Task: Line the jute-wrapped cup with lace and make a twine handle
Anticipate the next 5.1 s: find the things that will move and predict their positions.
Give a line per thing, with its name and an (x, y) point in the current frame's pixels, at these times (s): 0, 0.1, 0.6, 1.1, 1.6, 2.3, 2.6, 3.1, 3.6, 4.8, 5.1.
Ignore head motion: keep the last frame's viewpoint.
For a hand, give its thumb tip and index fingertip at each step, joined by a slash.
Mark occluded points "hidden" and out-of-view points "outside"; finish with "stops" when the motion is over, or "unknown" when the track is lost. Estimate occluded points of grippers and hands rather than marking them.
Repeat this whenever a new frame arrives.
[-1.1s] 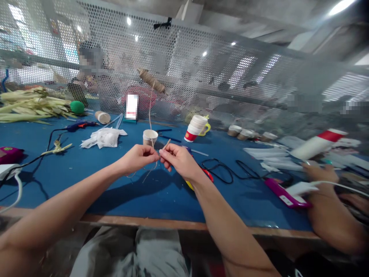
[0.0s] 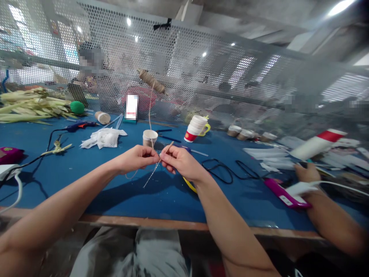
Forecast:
thin stick wrapped with jute twine: (159, 162) (159, 162) (159, 163) (157, 160) (159, 163) (158, 163) (158, 160) (159, 163) (159, 150) (166, 155) (164, 151)
left hand: (161, 159)/(158, 164) (161, 159)/(158, 164) (163, 160)/(157, 165) (162, 158)/(155, 163) (163, 160)/(157, 165) (162, 161)/(158, 166) (162, 159)/(156, 164) (164, 162)/(157, 165) (160, 150)/(156, 156) (131, 107)/(133, 95) (142, 100)/(142, 96)
right hand: (158, 155)/(161, 159) (158, 155)/(162, 159) (160, 156)/(162, 158) (157, 154)/(161, 158) (159, 156)/(162, 158) (157, 157)/(162, 159) (157, 155)/(161, 159) (158, 151)/(162, 157) (156, 147)/(160, 150) (165, 145)/(167, 152) (162, 143)/(164, 149)

